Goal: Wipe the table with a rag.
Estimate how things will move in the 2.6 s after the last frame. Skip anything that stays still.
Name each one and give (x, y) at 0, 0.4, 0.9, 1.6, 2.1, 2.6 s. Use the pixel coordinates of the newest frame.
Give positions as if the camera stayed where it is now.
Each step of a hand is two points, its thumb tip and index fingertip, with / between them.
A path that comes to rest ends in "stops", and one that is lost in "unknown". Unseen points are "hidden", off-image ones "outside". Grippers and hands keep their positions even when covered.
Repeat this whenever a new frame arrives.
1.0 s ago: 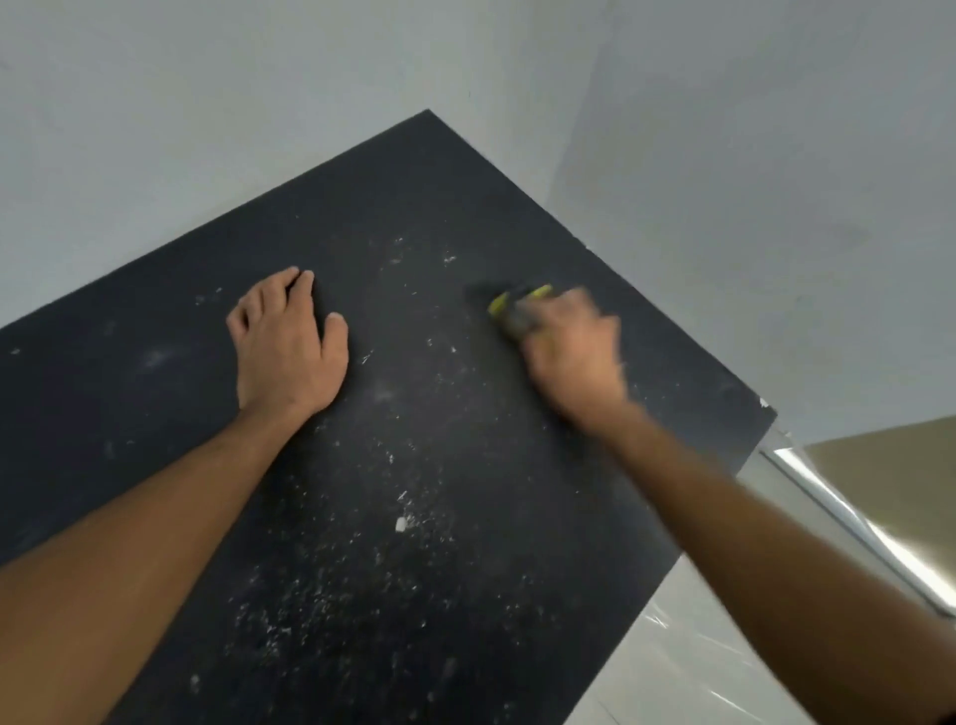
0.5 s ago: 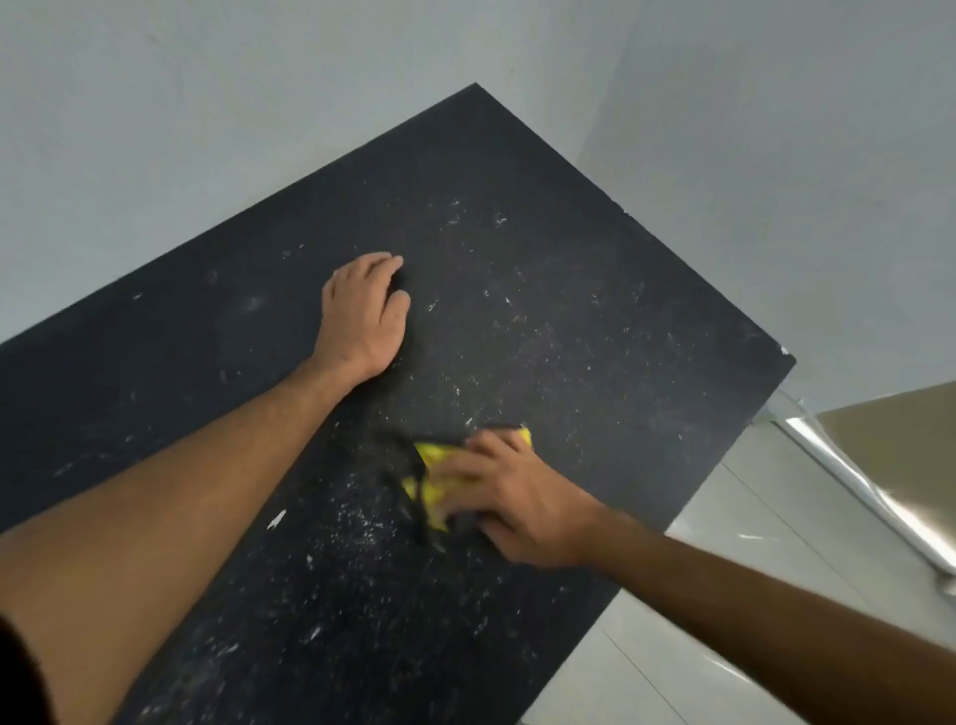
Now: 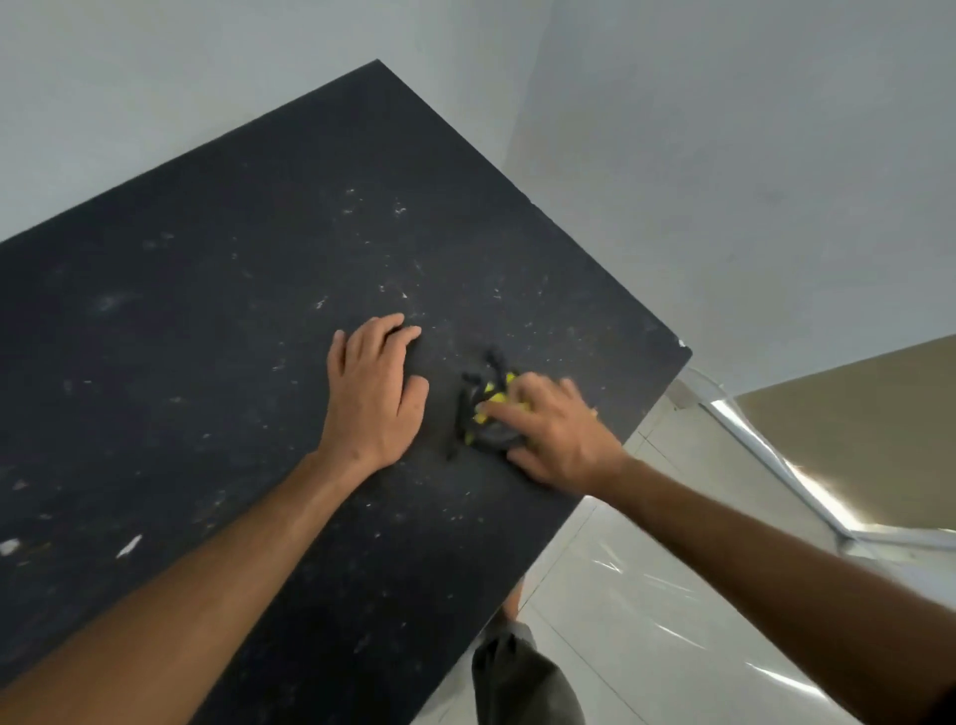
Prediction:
yellow and dark gray rag: (500, 410) (554, 358) (448, 332) (530, 176) (251, 342) outside
left hand: (409, 378)/(412, 335) (423, 370)/(402, 328) (406, 366)/(373, 331) (389, 361)/(367, 336) (115, 506)/(84, 474) outside
right hand: (512, 446)/(486, 408) (566, 388)/(545, 348) (462, 368)/(431, 338) (539, 198)/(537, 176) (283, 372)/(246, 332) outside

